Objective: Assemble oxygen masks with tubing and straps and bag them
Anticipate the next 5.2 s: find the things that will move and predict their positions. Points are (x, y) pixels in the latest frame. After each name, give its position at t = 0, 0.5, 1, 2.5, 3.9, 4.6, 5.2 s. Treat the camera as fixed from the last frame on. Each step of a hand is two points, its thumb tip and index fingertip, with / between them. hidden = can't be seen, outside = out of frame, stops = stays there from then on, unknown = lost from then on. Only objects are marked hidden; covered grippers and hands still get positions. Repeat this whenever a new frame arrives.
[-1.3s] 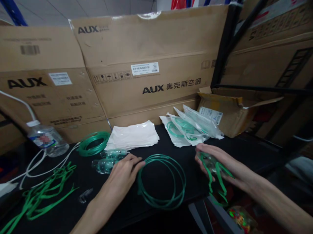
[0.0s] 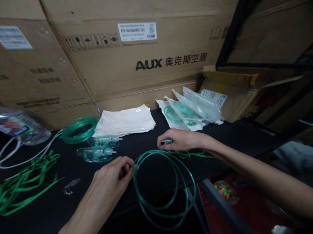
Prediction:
clear green oxygen mask with strap: (169, 142) (173, 145) (172, 143) (183, 178) (196, 156) (197, 158) (193, 160)
coil of green tubing: (164, 189) (165, 189) (140, 167) (150, 166) (141, 179) (143, 178) (135, 166)
left hand: (132, 167)/(134, 169) (131, 166)/(133, 167) (118, 172)/(113, 158) (153, 192)/(158, 184) (139, 150)/(145, 149) (153, 214)/(155, 181) (145, 179)/(141, 164)
right hand: (162, 148)/(159, 151) (164, 153)/(168, 154) (166, 148)/(169, 148) (165, 177)/(157, 174) (191, 149)/(186, 145) (192, 152)/(184, 147) (190, 155)/(180, 148)

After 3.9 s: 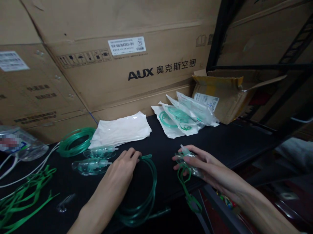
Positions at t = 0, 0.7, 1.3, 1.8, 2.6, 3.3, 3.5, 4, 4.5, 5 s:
clear green oxygen mask with strap: (189, 163) (189, 166) (186, 168) (163, 174) (169, 166) (167, 166) (163, 163) (160, 167) (163, 162) (174, 176)
coil of green tubing: (137, 190) (137, 190) (129, 178) (131, 181) (136, 186) (135, 186) (135, 187) (135, 187) (134, 187) (146, 192)
left hand: (134, 159)/(140, 158) (148, 229)/(148, 192) (139, 191)/(136, 175) (128, 154)/(131, 152) (152, 158)/(157, 155) (151, 159)/(159, 161) (150, 161)/(158, 164) (148, 159)/(156, 163) (147, 161)/(149, 147) (135, 164)/(135, 163)
right hand: (183, 157)/(179, 152) (184, 160)/(177, 154) (182, 163)/(174, 155) (158, 176)/(153, 169) (162, 164)/(163, 169) (160, 166)/(159, 169) (161, 168)/(157, 167) (153, 162)/(153, 171) (153, 153)/(156, 160) (166, 167)/(166, 166)

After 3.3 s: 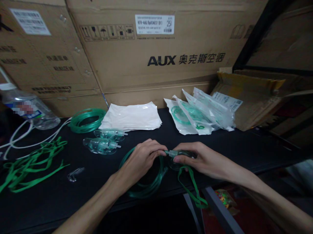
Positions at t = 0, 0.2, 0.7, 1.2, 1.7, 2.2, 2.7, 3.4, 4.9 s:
clear green oxygen mask with strap: (180, 159) (175, 156) (173, 159) (175, 155) (185, 171) (182, 171) (177, 149) (186, 144) (173, 153)
coil of green tubing: (143, 172) (142, 173) (142, 173) (143, 173) (153, 180) (152, 186) (151, 168) (155, 136) (144, 155)
left hand: (162, 150)/(169, 153) (160, 151)/(167, 156) (158, 149)/(166, 155) (157, 151)/(160, 138) (143, 151)/(144, 151) (142, 160)/(148, 156) (142, 149)/(141, 149) (140, 128)/(140, 134) (159, 146)/(155, 138)
right hand: (173, 158)/(169, 160) (172, 160)/(167, 159) (167, 153)/(164, 161) (167, 144)/(167, 152) (178, 161)/(177, 159) (161, 165)/(162, 154) (169, 148)/(168, 146) (172, 128)/(178, 140) (158, 132)/(159, 138)

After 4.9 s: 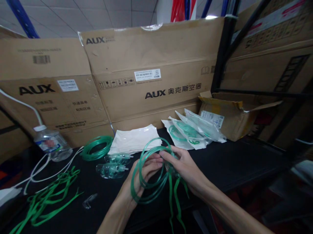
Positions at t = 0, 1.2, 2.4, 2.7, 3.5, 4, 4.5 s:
clear green oxygen mask with strap: (172, 167) (167, 162) (179, 185) (177, 183) (187, 178) (199, 171) (240, 158)
coil of green tubing: (151, 172) (153, 150) (158, 170) (159, 169) (169, 166) (176, 153) (209, 142)
white and clear packaging bag: (135, 140) (135, 140) (135, 140) (135, 140) (137, 139) (146, 133) (168, 175)
left hand: (161, 163)/(158, 156) (145, 147)/(145, 151) (151, 147)/(155, 149) (161, 150)/(159, 147) (114, 147)/(114, 146) (133, 142)/(132, 139) (197, 208)/(197, 198)
right hand: (159, 151)/(161, 156) (161, 142)/(161, 145) (166, 155)/(164, 161) (162, 162)/(161, 165) (174, 157)/(175, 165) (185, 148)/(183, 151) (214, 146)/(228, 155)

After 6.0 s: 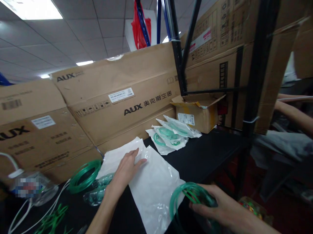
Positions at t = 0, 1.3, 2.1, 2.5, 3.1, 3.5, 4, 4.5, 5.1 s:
clear green oxygen mask with strap: (210, 211) (218, 221) outside (195, 227) (194, 225) (182, 208) (174, 195) (168, 188) (168, 187)
coil of green tubing: (191, 208) (192, 212) outside (169, 217) (172, 205) (164, 194) (161, 183) (157, 177) (150, 179)
white and clear packaging bag: (156, 187) hidden (153, 172) (149, 174) (142, 165) (149, 168) (152, 169) (147, 165) (133, 171)
right hand: (191, 206)/(186, 191) (186, 205)/(189, 210) outside/(167, 206) (167, 200)/(167, 204) (169, 189)/(173, 201) (162, 181)/(164, 185) (165, 178)/(161, 181) (164, 184)/(163, 168) (163, 185)/(160, 173)

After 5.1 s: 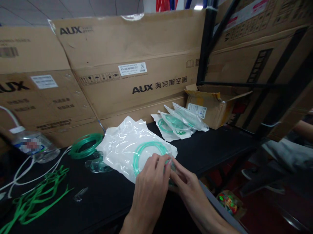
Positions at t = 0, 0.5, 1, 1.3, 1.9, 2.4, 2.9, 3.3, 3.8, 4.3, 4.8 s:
clear green oxygen mask with strap: (169, 170) (162, 159) (154, 154) (149, 152) (155, 146) (173, 128) (192, 112) stops
coil of green tubing: (152, 159) (155, 151) (145, 144) (139, 141) (146, 137) (163, 120) (183, 109) stops
white and clear packaging bag: (137, 150) (153, 143) (159, 147) (147, 153) (155, 148) (174, 129) (189, 110) stops
left hand: (170, 166)/(172, 161) (169, 170)/(173, 169) (169, 186)/(169, 180) (138, 154)/(139, 151) (143, 141)/(141, 135) (156, 128)/(158, 123) (169, 152)/(173, 150) (171, 166)/(177, 169) (183, 185)/(181, 187) (109, 166)/(104, 151) (112, 165)/(106, 146)
right hand: (169, 168)/(165, 156) (170, 166)/(165, 162) unknown

